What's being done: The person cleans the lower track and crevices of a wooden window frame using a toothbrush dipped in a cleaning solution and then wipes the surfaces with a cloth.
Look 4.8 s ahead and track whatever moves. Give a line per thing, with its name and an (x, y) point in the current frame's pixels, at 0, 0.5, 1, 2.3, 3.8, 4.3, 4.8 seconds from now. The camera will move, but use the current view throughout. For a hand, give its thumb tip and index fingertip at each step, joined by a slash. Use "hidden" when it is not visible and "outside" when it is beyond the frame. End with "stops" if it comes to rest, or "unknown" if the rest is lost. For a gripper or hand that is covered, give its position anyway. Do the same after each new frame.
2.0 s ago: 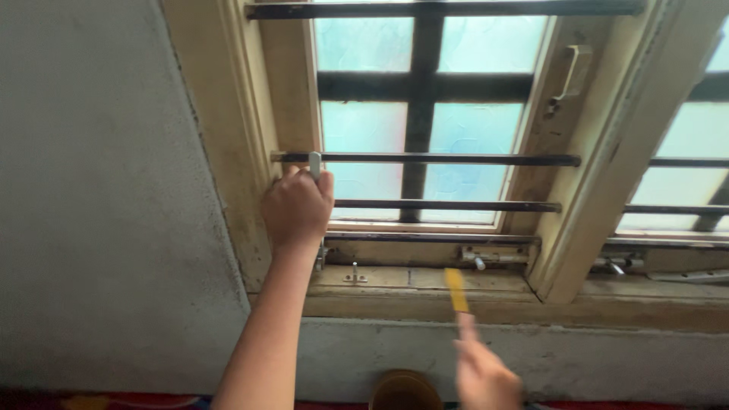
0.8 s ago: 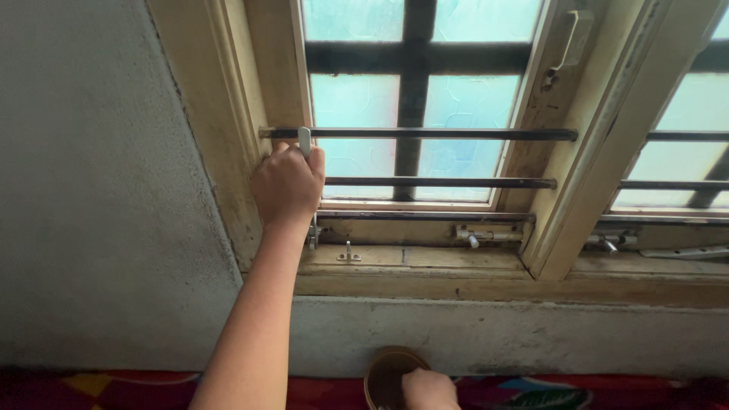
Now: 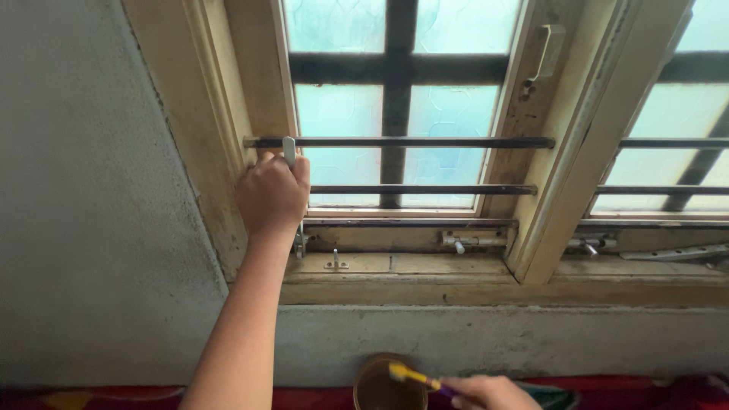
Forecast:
yellow and purple toothbrush: (433, 384) (492, 254) (485, 261) (496, 275) (504, 277) (493, 273) (491, 275)
perforated metal window stay arm: (294, 191) (295, 191) (295, 191) (307, 204) (362, 240) (368, 261) (365, 260)
left hand: (295, 154)/(291, 176) (298, 154)/(290, 176) (298, 156)/(290, 180) (338, 180)/(319, 184) (376, 255)/(383, 235) (464, 250)/(439, 261) (462, 248)/(446, 258)
right hand: (459, 398)/(443, 377) (523, 276)/(503, 255) (511, 289)/(494, 262) (499, 301)/(506, 282) (506, 299)/(512, 280) (494, 298)/(500, 280) (490, 301)/(496, 280)

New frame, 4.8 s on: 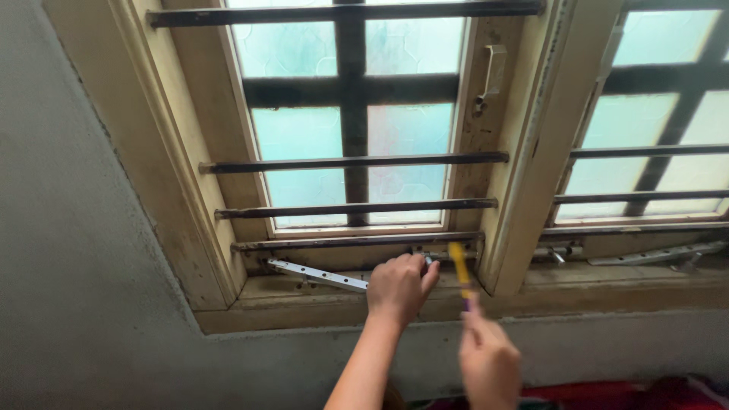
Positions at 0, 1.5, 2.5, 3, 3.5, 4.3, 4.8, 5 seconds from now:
yellow and purple toothbrush: (466, 289) (459, 288) (448, 295) (461, 296) (479, 291) (450, 298) (473, 294) (466, 295)
right hand: (467, 316)/(471, 294) (464, 315)/(473, 295) (452, 323)/(460, 299) (466, 322)/(474, 302) (478, 321)/(486, 302) (454, 328)/(460, 308) (474, 320)/(481, 302) (469, 323)/(474, 306)

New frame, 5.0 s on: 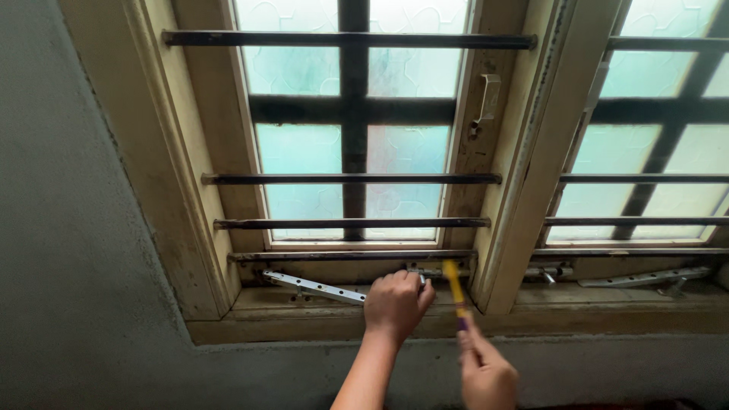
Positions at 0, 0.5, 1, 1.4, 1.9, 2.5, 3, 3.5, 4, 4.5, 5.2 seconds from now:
yellow and purple toothbrush: (460, 310) (453, 297) (457, 288) (467, 280) (456, 280) (444, 284) (442, 289) (429, 301) (461, 300) stops
left hand: (428, 283)/(415, 290) (418, 292)/(402, 292) (412, 287)/(401, 280) (407, 286)/(400, 276) (406, 285)/(400, 277) (405, 286)/(399, 279) (406, 285)/(399, 279) (407, 285)/(400, 279) (406, 284)/(399, 278) (407, 285)/(400, 279) (431, 284)/(398, 281)
right hand: (463, 338)/(468, 321) (472, 315)/(461, 287) (487, 310)/(462, 282) (506, 302)/(474, 279) (493, 300)/(460, 274) (480, 307)/(447, 276) (472, 316)/(446, 283) (438, 340)/(439, 311) (454, 324)/(463, 300) stops

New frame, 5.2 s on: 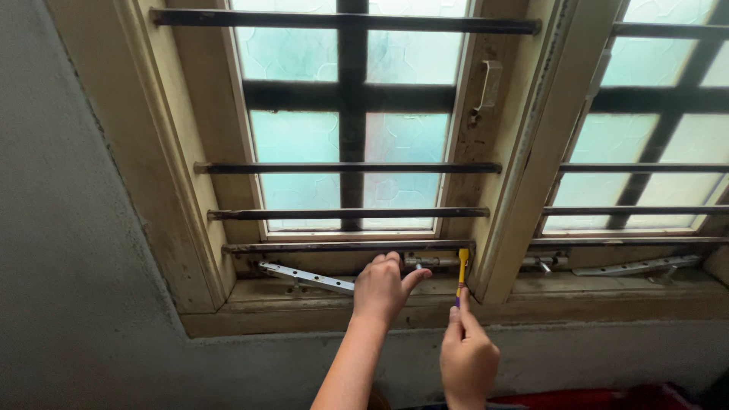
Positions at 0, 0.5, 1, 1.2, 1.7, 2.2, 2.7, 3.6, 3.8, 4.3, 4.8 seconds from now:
yellow and purple toothbrush: (460, 288) (461, 300) (431, 297) (457, 299) (461, 293) (457, 291) (461, 304) (449, 308) (465, 309) (415, 388) (413, 408)
left hand: (430, 275)/(396, 272) (428, 273)/(398, 269) (406, 276)/(401, 269) (405, 275)/(401, 268) (404, 275)/(399, 269) (404, 275)/(400, 269) (409, 279)/(401, 270) (416, 281)/(403, 270) (413, 281)/(401, 273) (411, 269)/(404, 268) (405, 268)/(399, 268)
right hand: (454, 315)/(463, 295) (455, 321)/(466, 301) (431, 329)/(438, 301) (445, 328)/(451, 305) (457, 318)/(463, 298) (455, 315)/(458, 294) (464, 323)/(468, 302) (460, 341)/(462, 310) (474, 339)/(474, 308) outside/(423, 378) outside

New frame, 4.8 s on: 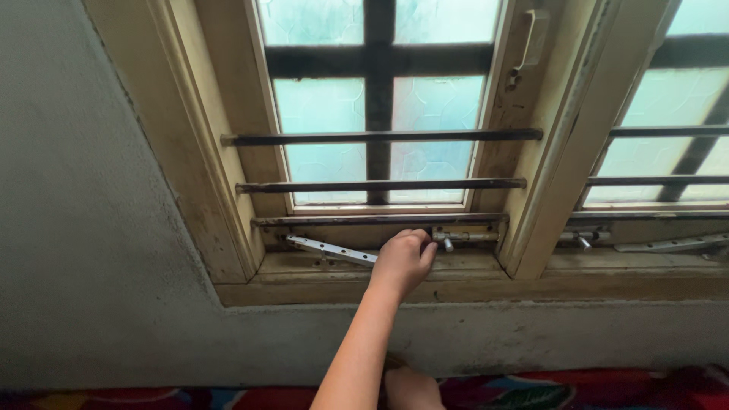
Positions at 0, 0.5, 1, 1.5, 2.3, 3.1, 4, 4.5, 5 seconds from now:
yellow and purple toothbrush: (439, 381) (436, 399) (475, 345) (501, 261) (488, 266) (499, 282) (519, 268) (528, 272) (510, 285)
left hand: (435, 244)/(429, 244) (437, 242)/(432, 244) (431, 242)/(430, 244) (432, 244)/(429, 246) (432, 244)/(431, 244) (431, 243)/(430, 245) (424, 252)/(417, 254) stops
right hand: (394, 390)/(398, 387) (452, 404)/(444, 395) (504, 372)/(490, 348) (535, 282)/(519, 258) (500, 300)/(495, 275) (494, 322)/(504, 294) (560, 289)/(539, 273) (562, 294)/(544, 275) (512, 319)/(522, 291)

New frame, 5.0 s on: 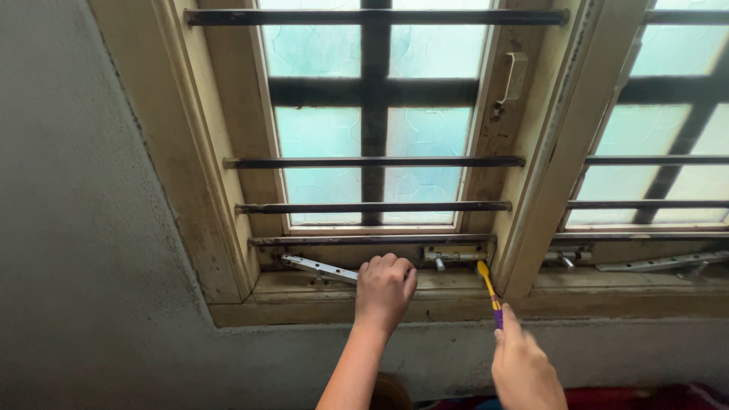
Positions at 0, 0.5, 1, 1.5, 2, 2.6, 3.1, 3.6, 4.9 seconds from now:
yellow and purple toothbrush: (496, 302) (432, 296) (440, 313) (438, 309) (456, 313) (484, 321) (494, 301) (442, 320) (481, 313)
left hand: (413, 271)/(408, 273) (403, 271)/(402, 265) (402, 274)/(403, 266) (401, 275)/(401, 267) (402, 283)/(405, 274) (402, 289)/(405, 284) (410, 274)/(407, 272) (393, 268)/(392, 265) (383, 257)/(384, 258)
right hand: (499, 335)/(507, 308) (448, 319)/(437, 301) (449, 342)/(453, 319) (447, 339)/(450, 311) (464, 340)/(466, 315) (490, 354)/(493, 325) (508, 337)/(506, 305) (454, 360)/(451, 327) (490, 339)/(491, 312)

